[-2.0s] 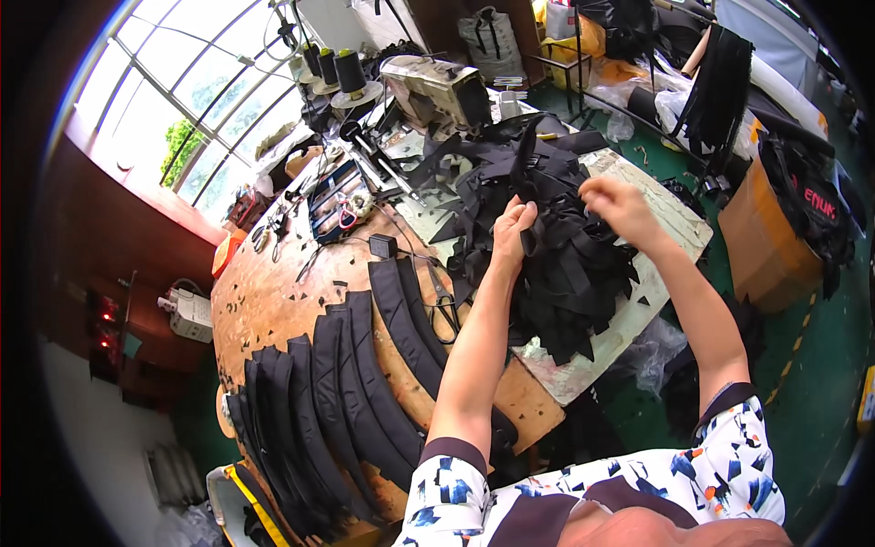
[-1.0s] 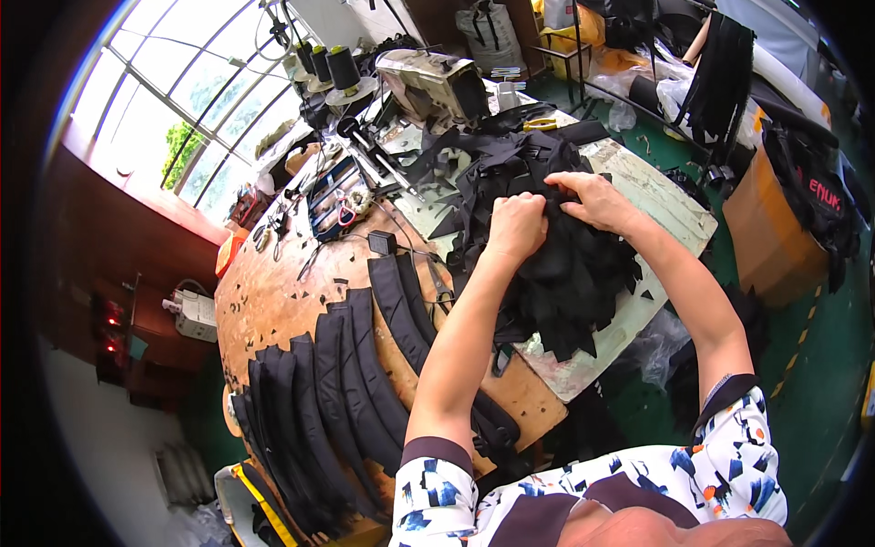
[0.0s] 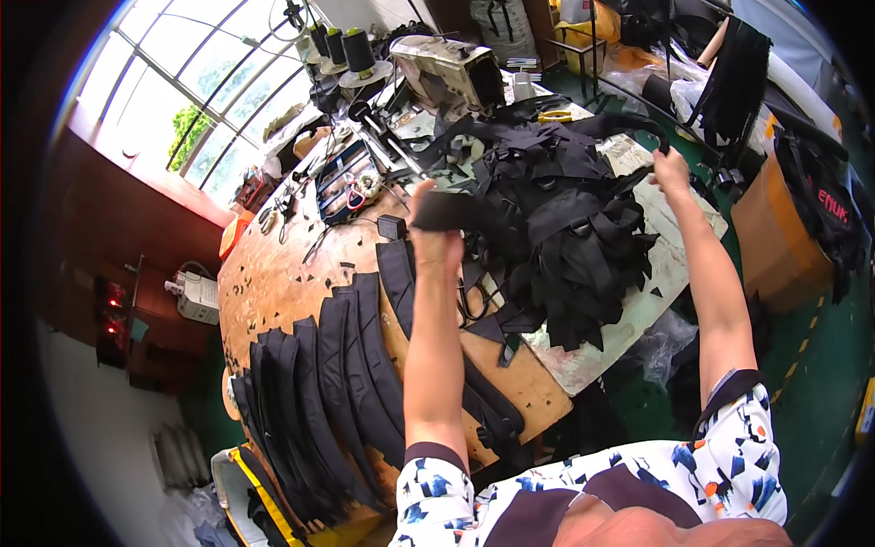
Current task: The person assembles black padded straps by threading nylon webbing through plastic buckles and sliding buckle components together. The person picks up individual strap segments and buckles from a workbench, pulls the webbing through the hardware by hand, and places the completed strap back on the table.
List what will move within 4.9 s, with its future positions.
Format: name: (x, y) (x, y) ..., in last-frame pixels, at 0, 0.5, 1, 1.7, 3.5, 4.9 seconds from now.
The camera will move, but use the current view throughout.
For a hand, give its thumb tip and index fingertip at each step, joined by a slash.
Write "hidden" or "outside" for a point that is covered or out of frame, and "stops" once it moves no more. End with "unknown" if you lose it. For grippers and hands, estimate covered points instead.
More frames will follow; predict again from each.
bunch of black webbing straps: (567, 235) (561, 228) (562, 229) (566, 232) (584, 233) (534, 242)
black webbing strip with triangular tab: (465, 216) (571, 366) (571, 366) (571, 366) hidden hidden
left hand: (442, 190)/(431, 173) (480, 344)/(544, 278) (559, 242)/(534, 195) (550, 214)/(517, 187) (511, 49)/(538, 56) (465, 445)/(459, 422)
right hand: (649, 148)/(652, 152) (570, 214)/(559, 189) (569, 207)/(571, 193) (580, 154)/(567, 140) outside (538, 189)/(530, 165)

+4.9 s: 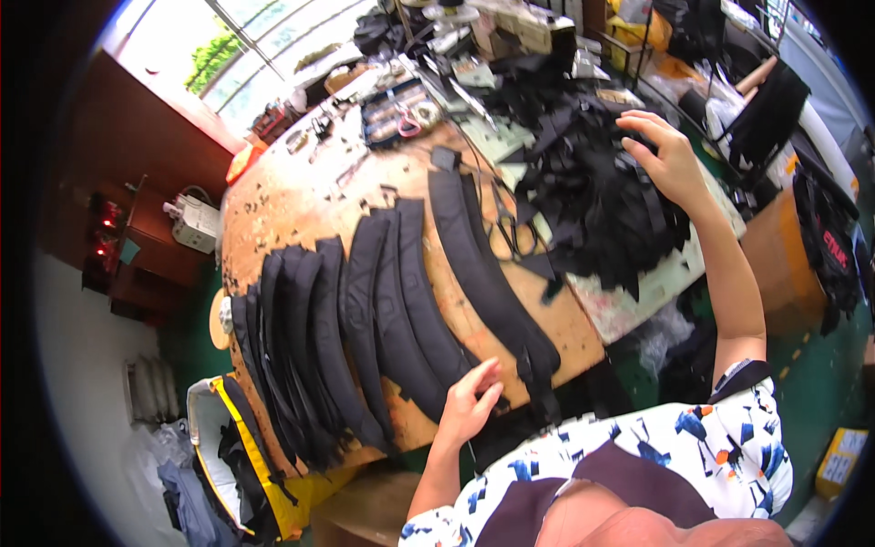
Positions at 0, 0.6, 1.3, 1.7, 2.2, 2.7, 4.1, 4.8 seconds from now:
black webbing strip with buckle: hidden (637, 172) (624, 149) (564, 333) (482, 383) (457, 388) (433, 461) (454, 430)
left hand: (499, 383)/(495, 358) (526, 402)/(525, 381) (550, 384)/(551, 363) (575, 351)/(559, 322) (501, 394)/(484, 368) (459, 392)/(446, 374) (432, 471)/(425, 451) (452, 434)/(459, 425)
right hand: (630, 141)/(625, 120) (628, 227)/(632, 223) (634, 152)/(635, 139) (577, 332)/(567, 331) (498, 374)/(499, 374) (493, 377)/(510, 367) (447, 454)/(440, 453) (485, 392)/(494, 396)

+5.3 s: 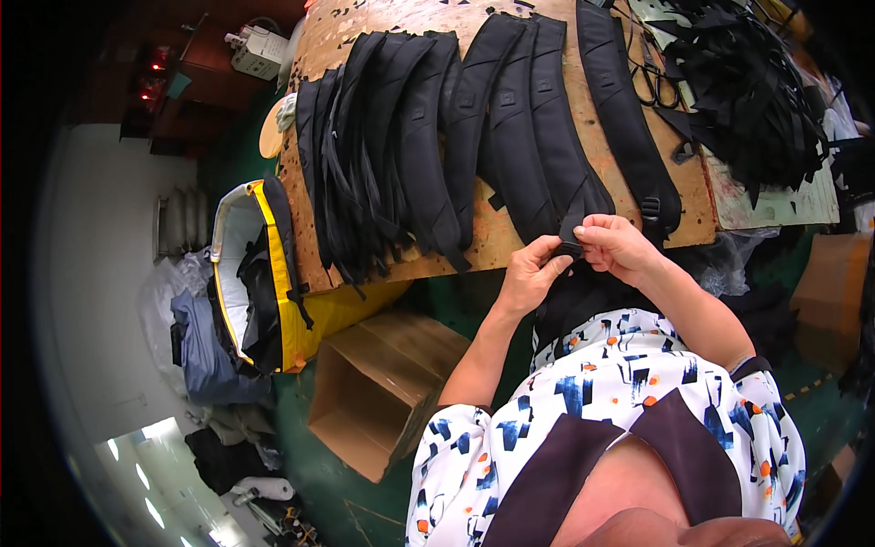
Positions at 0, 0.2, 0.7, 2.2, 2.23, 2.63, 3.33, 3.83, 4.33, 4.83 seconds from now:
black webbing strip with buckle: (569, 249) (571, 245) (580, 229) (608, 221) (608, 221) (613, 222) (616, 222) (616, 220) (607, 223) (609, 214)
curved black padded strap: (558, 134) (558, 134) (558, 134) (558, 134) (558, 134) (558, 134) (558, 134) (558, 134) (558, 134) (570, 117)
left hand: (569, 254)/(571, 239) (571, 250)/(570, 225) (584, 235)/(589, 214) (611, 229)/(604, 215) (612, 230)/(604, 214) (618, 233)/(607, 213) (618, 233)/(614, 214) (619, 233)/(616, 215) (600, 217)/(609, 212) (602, 210)/(610, 203)
right hand: (578, 223)/(586, 232) (584, 229)/(593, 236) (591, 235)/(596, 221) (620, 205)/(623, 212) (622, 202)/(624, 209) (623, 203)/(629, 211) (629, 213)/(633, 214) (628, 215)/(632, 218) (624, 226)/(625, 218) (631, 239)/(636, 241)

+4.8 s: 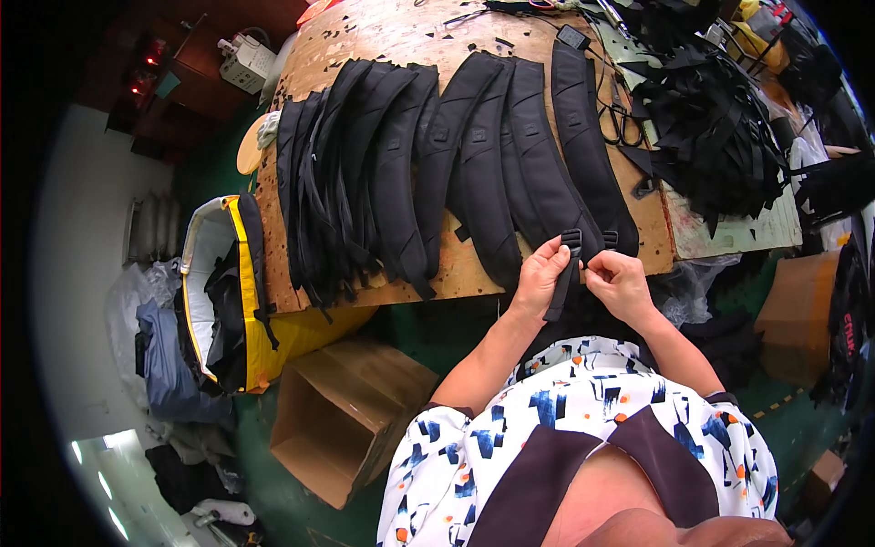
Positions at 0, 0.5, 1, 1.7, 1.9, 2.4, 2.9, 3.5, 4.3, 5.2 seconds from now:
black webbing strip with buckle: (570, 248) (574, 241) (624, 254) stops
curved black padded strap: (536, 155) (545, 154) (598, 127) (593, 140) stops
black webbing strip with buckle: hidden hidden hidden (746, 105) (739, 108) (717, 146) (613, 196) (596, 188) (556, 193) (560, 176)
left hand: (563, 243)/(571, 237) (568, 243)/(576, 235) (553, 231)/(552, 211) (549, 247)/(548, 231) (551, 247)/(551, 232) (594, 227)/(596, 202) (598, 211)/(596, 186) (514, 158)/(499, 134) (530, 164)/(505, 144) (504, 221)/(497, 186)
right hand: (590, 270)/(595, 272) (595, 194)/(596, 186) (617, 182)/(626, 156) (737, 96)/(753, 108) (732, 103)/(743, 104) (736, 150)/(718, 128) (627, 187)/(611, 181) (597, 175)/(587, 173) (538, 201)/(547, 197) (581, 179)/(571, 201)

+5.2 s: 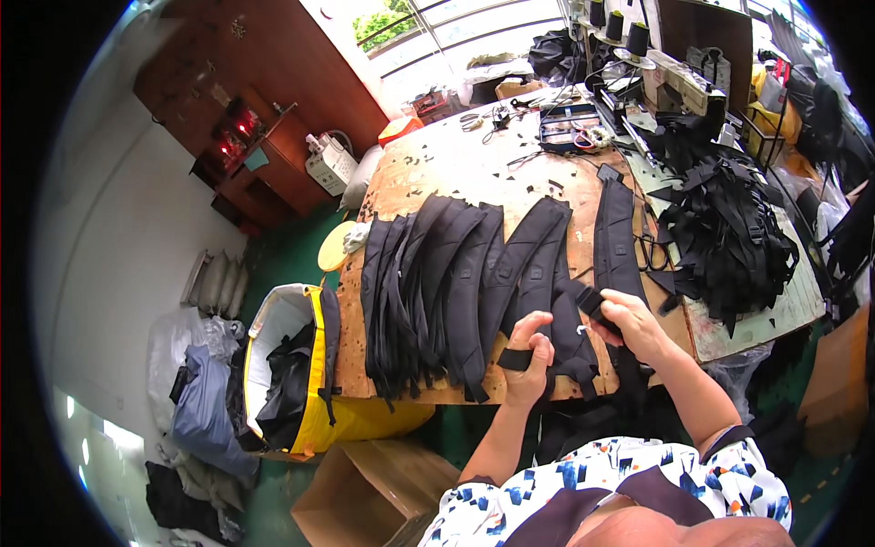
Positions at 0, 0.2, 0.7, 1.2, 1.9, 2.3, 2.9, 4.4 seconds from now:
black webbing strip with buckle: (588, 301) (579, 341) (570, 342) (551, 347) (551, 375) (551, 389) (536, 411) (588, 383)
left hand: (547, 336)/(543, 310) (580, 354)/(584, 324) (564, 333)/(568, 316) (488, 336)/(495, 324) (491, 382)/(495, 379) (494, 399)/(497, 382) (542, 413)/(546, 403) (585, 386)/(591, 368)
right hand: (602, 302)/(596, 319) (597, 330)/(587, 349) (570, 351)/(572, 319) (596, 363)/(593, 349) (585, 360)/(593, 363) (582, 380)/(592, 384) (577, 373)/(588, 373) (597, 367)/(602, 377)

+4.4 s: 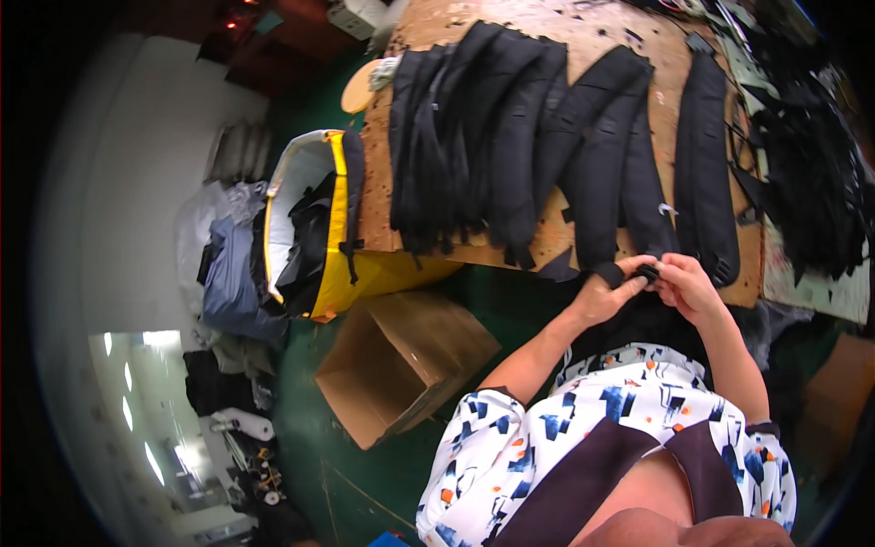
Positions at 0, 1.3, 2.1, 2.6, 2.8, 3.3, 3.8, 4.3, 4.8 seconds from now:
black webbing strip with buckle: (645, 275) (649, 259) (663, 262) (662, 260) (662, 261) (663, 261) (656, 257) (645, 259) (653, 247)
left hand: (642, 278)/(651, 258) (650, 257)/(656, 241) (666, 276)/(662, 253) (664, 274)/(659, 252) (663, 273)/(658, 249) (662, 272)/(658, 251) (654, 262)/(658, 257) (641, 248)/(649, 252) (647, 238)/(653, 242)
right hand: (659, 259)/(662, 273) (666, 250)/(665, 266) (677, 237)/(680, 247) (674, 253)/(679, 253) (677, 252)/(680, 254) (676, 247)/(674, 254) (668, 258)/(669, 261) (664, 259)/(665, 252) (669, 271)/(672, 275)

